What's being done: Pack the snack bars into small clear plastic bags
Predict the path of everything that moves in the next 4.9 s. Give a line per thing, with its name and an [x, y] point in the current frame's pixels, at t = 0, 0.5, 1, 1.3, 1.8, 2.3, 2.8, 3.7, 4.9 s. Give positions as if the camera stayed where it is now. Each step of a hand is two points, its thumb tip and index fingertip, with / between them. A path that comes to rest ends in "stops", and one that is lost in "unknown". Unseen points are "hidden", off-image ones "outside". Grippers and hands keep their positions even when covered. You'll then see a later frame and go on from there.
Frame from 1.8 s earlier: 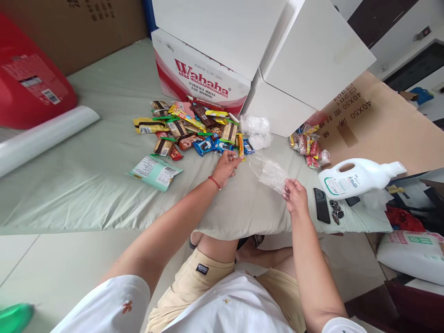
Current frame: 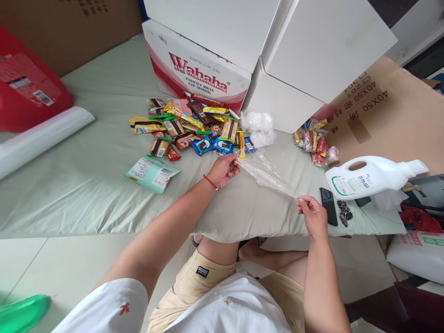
clear plastic film: [267, 175] [275, 173] [259, 164] [262, 165] [267, 185] [274, 178] [269, 176] [259, 188] [242, 228]
left hand: [240, 154]/[234, 161] [249, 164]/[242, 166] [251, 171]/[242, 169] [245, 161]/[239, 164] [246, 166]/[241, 165] [257, 172]/[248, 186] [252, 184]/[252, 183] [245, 184]/[229, 175] [223, 217]/[213, 217]
right hand: [299, 198]/[298, 199] [298, 190]/[293, 194] [266, 172]/[268, 158] [270, 178]/[266, 177] [254, 204]/[250, 203] [255, 187]/[251, 189] [281, 193]/[271, 194] [277, 208]/[277, 210] [270, 225]/[263, 228]

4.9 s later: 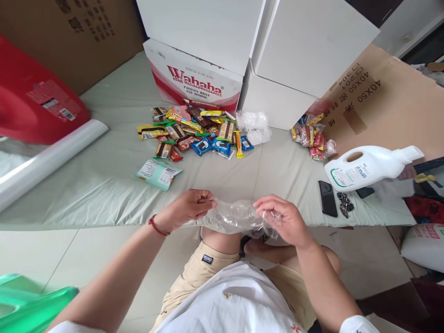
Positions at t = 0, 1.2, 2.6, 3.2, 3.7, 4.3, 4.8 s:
clear plastic film: [237, 216] [246, 196] [250, 193] [250, 194] [246, 196] [245, 197] [250, 200]
left hand: [220, 207]/[211, 208] [231, 195]/[224, 173] [233, 184]/[225, 172] [236, 186]/[226, 171] [232, 184]/[226, 169] [229, 186]/[227, 171] [227, 187]/[227, 172]
right hand: [261, 212]/[256, 215] [263, 163]/[265, 167] [227, 230]/[224, 224] [242, 222]/[238, 217] [268, 198]/[272, 191] [260, 214]/[254, 205] [239, 153]/[243, 148]

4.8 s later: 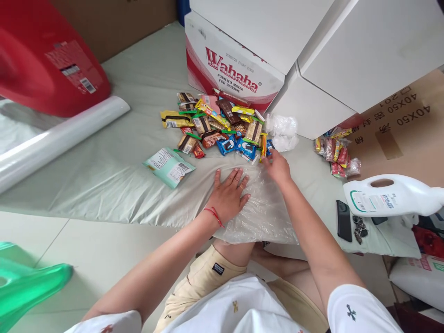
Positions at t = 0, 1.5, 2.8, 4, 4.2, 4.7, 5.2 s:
yellow snack bar: [264, 146] [257, 150] [262, 199] stops
yellow snack bar: hidden [246, 155] [255, 207] stops
yellow snack bar: [247, 118] [247, 118] [247, 118] [269, 185] [261, 190] stops
left hand: [249, 194]/[249, 177] [248, 194]/[248, 178] [245, 189]/[248, 177] [246, 191]/[247, 177] [244, 189]/[247, 177] stops
right hand: [263, 158]/[267, 153] [251, 160]/[257, 164] [271, 203]/[263, 186] [279, 193]/[276, 188] [274, 195]/[269, 185] [263, 204]/[258, 189] [264, 181]/[265, 164]

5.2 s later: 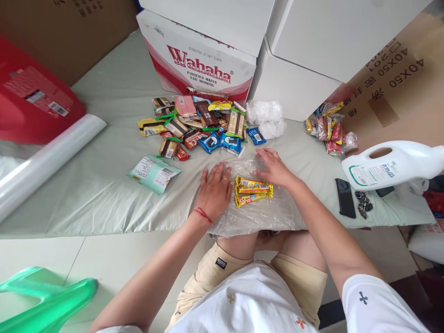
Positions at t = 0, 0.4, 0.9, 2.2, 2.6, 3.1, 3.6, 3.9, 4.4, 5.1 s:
clear plastic film: [253, 199] [253, 201] [244, 207] [236, 205] [236, 207] [251, 207] [240, 206] [242, 206] [246, 203] [244, 203]
yellow snack bar: [252, 183] [251, 183] [254, 186] [254, 185] [254, 185] [260, 187] [254, 187] [252, 186] [254, 186] [254, 180]
left hand: [232, 182]/[232, 168] [232, 184]/[213, 154] [207, 197]/[213, 203] [217, 192]/[212, 191] [218, 193]/[215, 187] [254, 205]/[260, 195] [210, 198]/[208, 187] [220, 198]/[223, 188] [228, 198]/[228, 196] [213, 206]/[220, 189]
right hand: [256, 172]/[254, 154] [260, 180]/[253, 179] [273, 201]/[260, 202] [272, 200]/[261, 198] [271, 200]/[260, 199] [272, 200]/[261, 199] [273, 200]/[264, 201] [270, 202]/[266, 204] [262, 202]/[266, 204] [262, 196]/[264, 183]

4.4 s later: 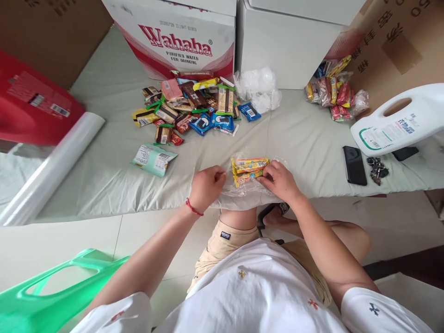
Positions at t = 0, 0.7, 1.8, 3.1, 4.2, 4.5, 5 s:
clear plastic film: [246, 181] [245, 182] [242, 179] [238, 175] [238, 179] [243, 179] [237, 180]
yellow snack bar: [247, 178] [246, 169] [243, 170] stops
left hand: [224, 175]/[224, 175] [210, 184]/[214, 167] [213, 176]/[212, 175] [191, 173]/[195, 172] [212, 190]/[215, 191] [227, 165]/[220, 148] [206, 165]/[210, 165]
right hand: [259, 177]/[264, 178] [259, 172]/[260, 159] [247, 170]/[239, 168] [250, 172]/[240, 172] [250, 172]/[234, 163] stops

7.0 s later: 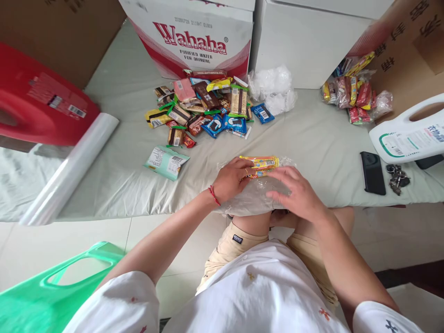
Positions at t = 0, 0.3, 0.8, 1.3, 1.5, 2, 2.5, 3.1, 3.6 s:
clear plastic film: [255, 188] [261, 186] [252, 170] [244, 167] [239, 167] [264, 166] [267, 167] [269, 168] [261, 169]
yellow snack bar: [262, 166] [262, 165] [258, 167] [254, 165] [254, 166] [269, 166] [268, 167] [270, 168] [263, 167]
yellow snack bar: [260, 173] [262, 172] [259, 172] [254, 174] [253, 173] [269, 173] [268, 173] [271, 174] hidden
yellow snack bar: [260, 160] [259, 159] [256, 160] [252, 159] [252, 158] [269, 159] [268, 160] [270, 162] hidden
left hand: [250, 176]/[257, 174] [250, 176]/[256, 174] [251, 173]/[253, 176] [225, 163]/[221, 154] [207, 156]/[206, 150] [262, 165]/[264, 152] stops
right hand: [268, 192]/[262, 175] [276, 198]/[268, 198] [266, 153]/[261, 155] [264, 154]/[260, 156] [264, 154]/[260, 157] [275, 155]/[273, 153] [291, 157]/[293, 158] [284, 161]/[290, 165] [266, 166]/[262, 163]

